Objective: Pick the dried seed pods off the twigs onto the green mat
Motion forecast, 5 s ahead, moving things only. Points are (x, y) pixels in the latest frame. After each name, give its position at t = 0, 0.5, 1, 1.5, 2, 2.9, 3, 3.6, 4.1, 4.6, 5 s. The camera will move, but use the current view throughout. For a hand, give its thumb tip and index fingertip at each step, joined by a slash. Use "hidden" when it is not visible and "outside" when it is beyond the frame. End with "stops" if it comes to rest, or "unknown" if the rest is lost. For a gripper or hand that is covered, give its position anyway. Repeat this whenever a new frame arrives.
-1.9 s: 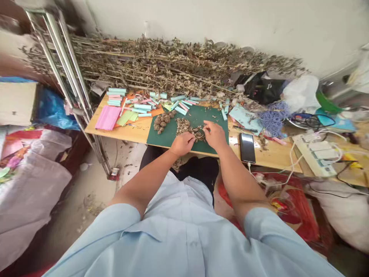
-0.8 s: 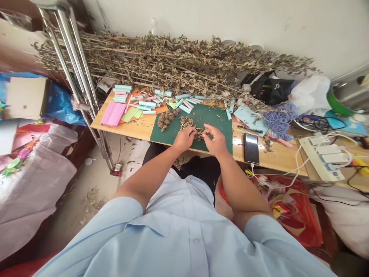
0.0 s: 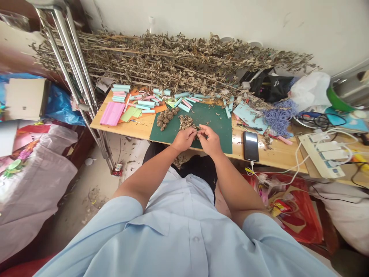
left hand: (196, 133)/(196, 138) (195, 133)/(195, 137) (195, 132)/(194, 138) (201, 154)/(198, 154) (201, 143)/(195, 148) (200, 142)/(199, 145) (200, 141)/(199, 143) (195, 132)/(197, 135) stops
right hand: (199, 135)/(199, 126) (199, 134)/(199, 126) (203, 131)/(204, 125) (208, 131)/(208, 125) (204, 134)/(202, 126) (206, 132)/(202, 125) (206, 131)/(202, 125) (202, 131)/(199, 124) (204, 131)/(201, 123) (200, 132)/(199, 124) (200, 129)/(200, 123)

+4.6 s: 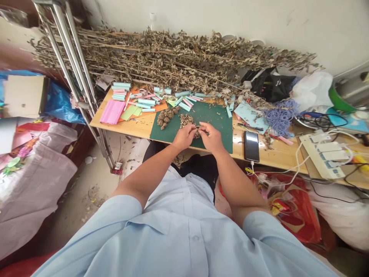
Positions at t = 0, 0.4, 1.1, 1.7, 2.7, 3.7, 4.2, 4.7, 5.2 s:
right hand: (200, 131)/(199, 123) (200, 129)/(201, 122) (200, 128)/(202, 122) (203, 127)/(206, 122) (203, 124)/(203, 120) (195, 124)/(196, 119) (198, 126)/(200, 120) (203, 123)/(205, 118) (197, 126)/(198, 120)

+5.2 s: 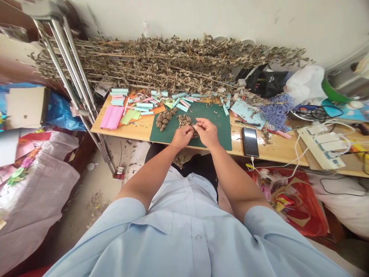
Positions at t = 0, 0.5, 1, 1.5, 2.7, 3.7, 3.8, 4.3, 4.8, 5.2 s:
right hand: (195, 126)/(196, 120) (201, 123)/(204, 120) (196, 126)/(199, 122) (197, 126)/(199, 123) (195, 128)/(198, 124) (197, 126)/(200, 124) (197, 126)/(200, 124) (196, 127)/(200, 124) (198, 126)/(201, 124) (204, 130)/(206, 127)

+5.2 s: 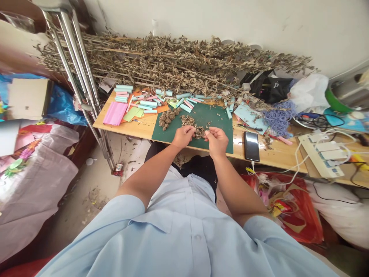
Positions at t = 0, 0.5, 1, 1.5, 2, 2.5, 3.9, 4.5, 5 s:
left hand: (195, 129)/(194, 135) (195, 127)/(195, 133) (193, 133)/(193, 132) (193, 133)/(193, 133) (193, 133)/(194, 133) (193, 133)/(194, 134) (194, 133)/(195, 133) (196, 133)/(198, 128) (199, 133)/(200, 132)
right hand: (206, 131)/(209, 129) (197, 156)/(196, 156) (207, 132)/(204, 130) (199, 122)/(195, 114) (198, 122)/(195, 114) (203, 140)/(202, 131) (208, 127)/(208, 121) (207, 126)/(207, 121) (200, 128)/(201, 124)

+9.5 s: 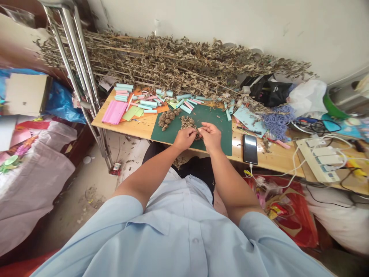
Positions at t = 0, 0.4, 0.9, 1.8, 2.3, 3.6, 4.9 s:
right hand: (199, 128)/(201, 124) (200, 128)/(202, 124) (205, 125)/(205, 124) (206, 127)/(208, 124) (194, 160)/(194, 154) (212, 138)/(208, 131) (202, 134)/(199, 122)

